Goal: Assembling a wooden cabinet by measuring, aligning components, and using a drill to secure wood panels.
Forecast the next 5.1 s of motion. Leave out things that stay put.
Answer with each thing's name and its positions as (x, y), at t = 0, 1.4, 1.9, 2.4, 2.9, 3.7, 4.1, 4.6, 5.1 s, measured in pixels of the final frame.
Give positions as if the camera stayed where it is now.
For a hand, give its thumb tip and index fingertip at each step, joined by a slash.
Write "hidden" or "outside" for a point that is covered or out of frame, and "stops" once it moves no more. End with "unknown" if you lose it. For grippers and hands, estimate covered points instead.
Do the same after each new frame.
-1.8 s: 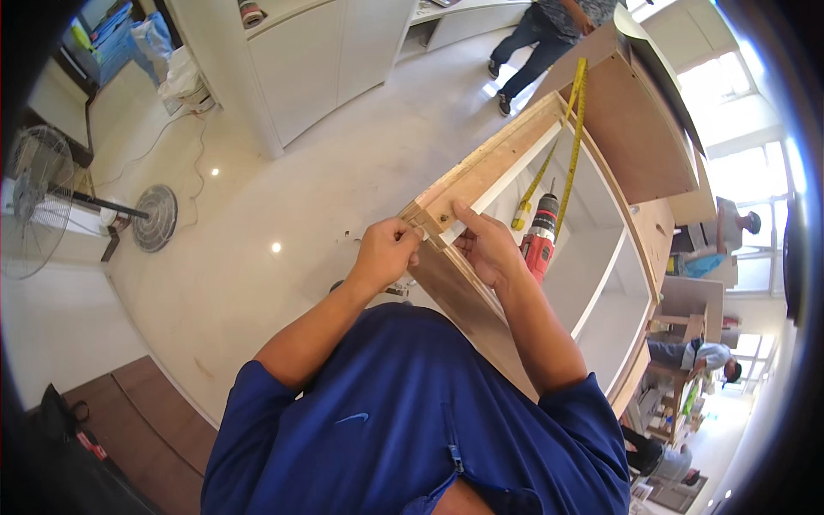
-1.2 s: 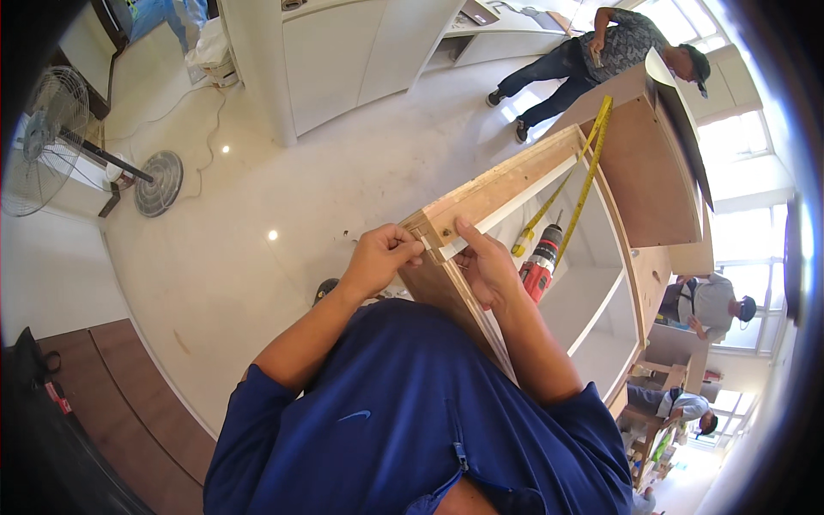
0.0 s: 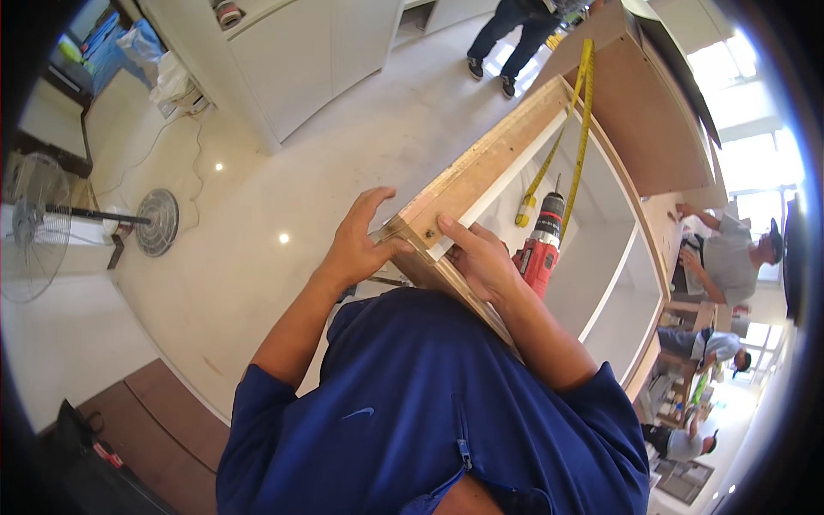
left hand: (406, 239)/(394, 192) (406, 245)/(424, 207) (404, 248)/(422, 206) (401, 243)/(422, 203) (397, 235)/(413, 189) (408, 233)/(428, 197) (405, 236)/(424, 200) (398, 238)/(421, 201) (394, 236)/(415, 201)
right hand: (447, 216)/(434, 217) (429, 272)/(439, 197) (435, 268)/(438, 194) (423, 255)/(437, 193) (433, 257)/(438, 186) (441, 264)/(441, 189) (440, 266)/(439, 190) (417, 257)/(435, 196) (432, 267)/(434, 194)

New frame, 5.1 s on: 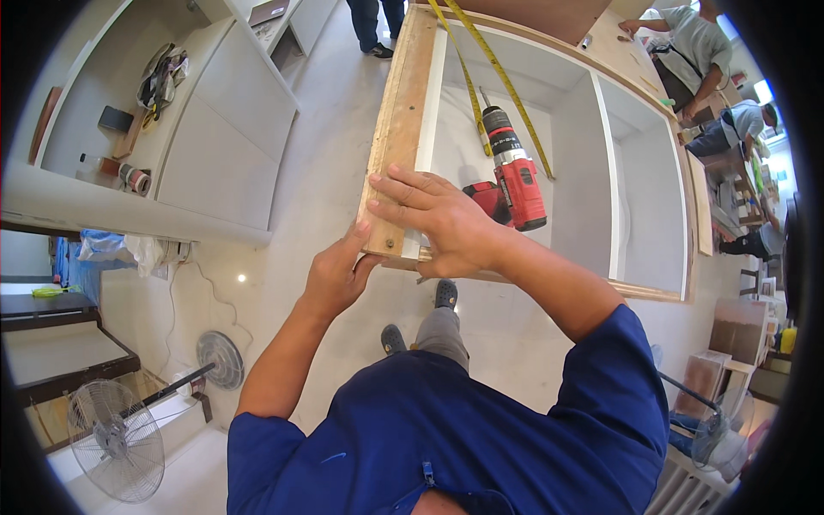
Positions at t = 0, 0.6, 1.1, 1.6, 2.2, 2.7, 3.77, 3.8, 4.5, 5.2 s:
red cordless drill: (512, 179) (512, 179) (512, 179) (512, 179) (512, 179) (512, 179) (505, 185) (505, 185) (410, 2) (398, 23)
left hand: (378, 255)/(368, 218) (374, 260)/(364, 221) (374, 260)/(362, 223) (372, 263)/(366, 223) (372, 259)/(363, 225) (358, 260)/(349, 220) (533, 167)/(511, 166) (536, 167)/(515, 165) outside outside

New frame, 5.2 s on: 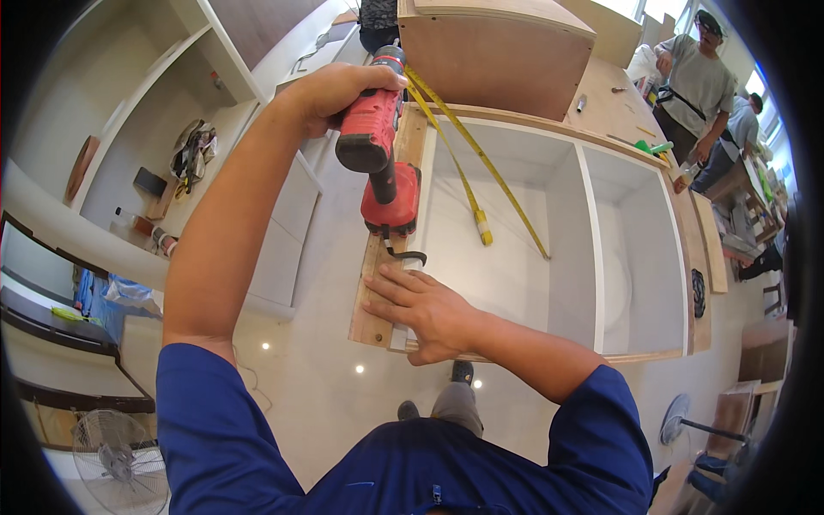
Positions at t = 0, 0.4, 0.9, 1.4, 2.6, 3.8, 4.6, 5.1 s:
red cordless drill: (377, 144) (380, 149) (313, 190) (205, 325) (272, 338) (305, 290) (298, 300) (307, 313)
left hand: (402, 88)/(386, 97) (334, 149)/(383, 127) (327, 168)/(327, 145) (210, 367)/(206, 329) (251, 390)/(265, 342) (285, 342)/(291, 287) (264, 351)/(286, 300) (279, 357)/(294, 316)

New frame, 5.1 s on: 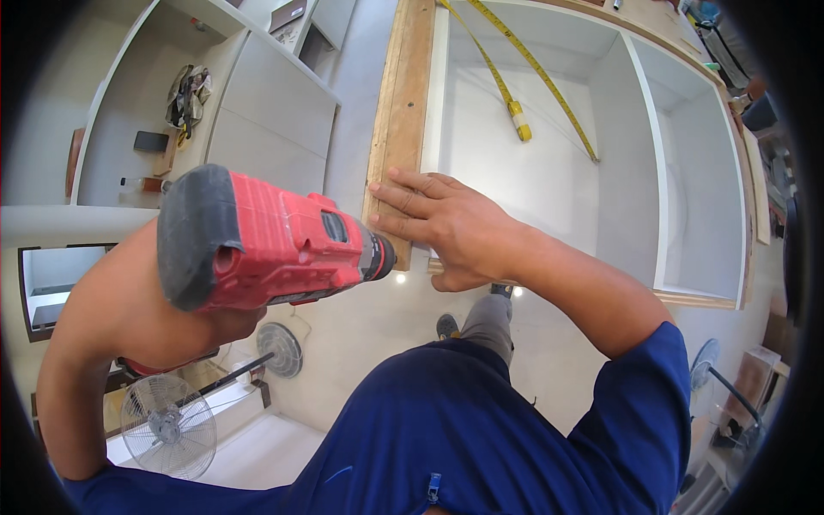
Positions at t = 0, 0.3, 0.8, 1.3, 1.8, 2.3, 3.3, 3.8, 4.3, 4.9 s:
red cordless drill: (268, 251) (264, 240) (280, 241) (265, 354) (337, 377) (348, 378) (337, 367) (338, 359) (369, 381) (366, 392)
left hand: (248, 312)/(262, 254) (263, 311)/(279, 247) (272, 317)/(291, 259) (284, 369)/(277, 360) (350, 389)/(345, 384) (360, 394)/(356, 391) (357, 377)/(354, 376) (353, 364)/(351, 365) (382, 391)/(378, 392) (377, 400)/(377, 399)
right hand: (445, 263)/(381, 218) (442, 262)/(379, 219) (442, 265)/(376, 215) (426, 274)/(446, 241) (439, 254)/(461, 238) (435, 249)/(461, 240) (456, 279)/(441, 259) (470, 280)/(440, 265) (480, 262)/(448, 243) (462, 250)/(465, 224)

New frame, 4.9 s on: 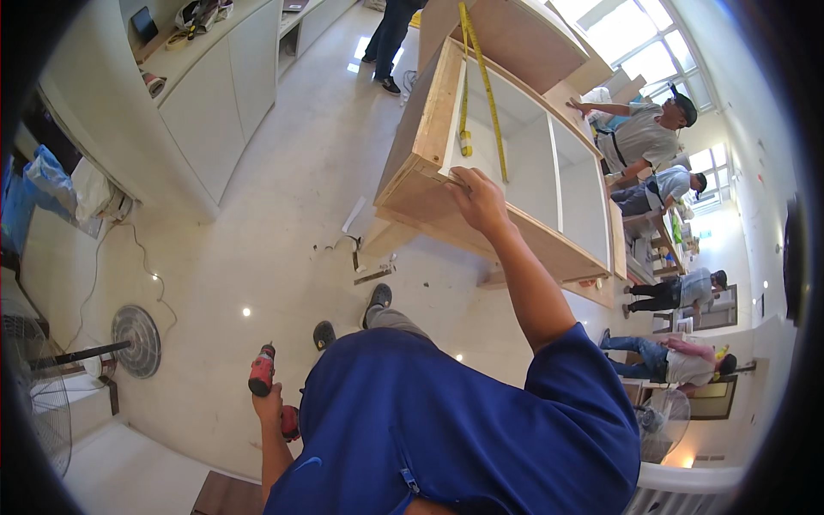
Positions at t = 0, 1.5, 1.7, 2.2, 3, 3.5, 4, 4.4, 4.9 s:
red cordless drill: (264, 376) (310, 322) (336, 294) (383, 171) (447, 93) (446, 98) (448, 100) (434, 94) (449, 88)
left hand: (277, 386)/(275, 386) (322, 339)/(317, 332) (355, 310)/(347, 299) (396, 198)/(385, 165) (453, 124)/(434, 102) (445, 118)/(437, 98) (444, 115)/(438, 96) (431, 113)/(425, 93) (444, 109)/(439, 91)
right hand: (451, 186)/(455, 172) (446, 186)/(450, 173) (448, 186)/(448, 172) (446, 181)/(441, 159) (431, 189)/(430, 156) stops

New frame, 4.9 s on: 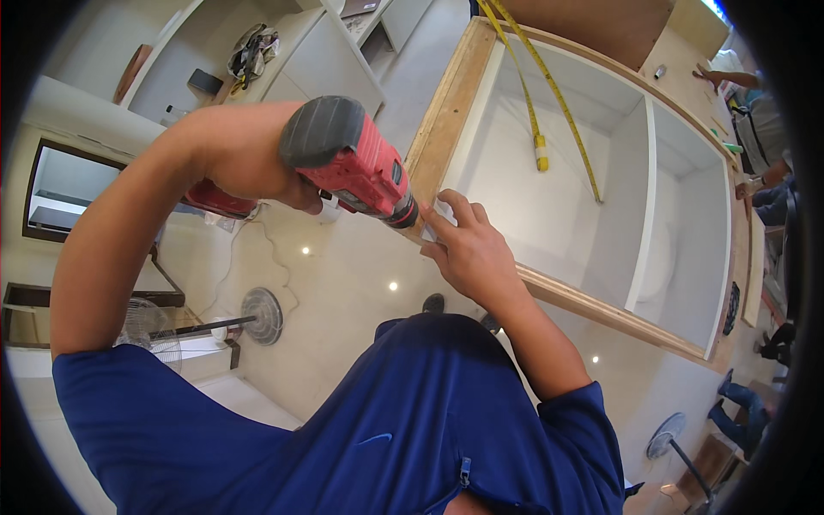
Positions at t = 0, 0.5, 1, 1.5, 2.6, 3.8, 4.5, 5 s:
red cordless drill: (341, 165) (352, 145) (348, 137) (322, 127) (609, 153) (765, 146) hidden hidden
left hand: (312, 216)/(335, 172) (306, 206)/(339, 170) (298, 199)/(332, 164) (272, 207)/(313, 161) (577, 190)/(620, 118) (296, 250)/(297, 228) (319, 216)/(319, 201) (337, 228)/(333, 215)
right hand: (435, 247)/(426, 209) (438, 249)/(428, 210) (439, 246)/(429, 207) (438, 247)/(430, 204) (686, 80)/(642, 84) unknown

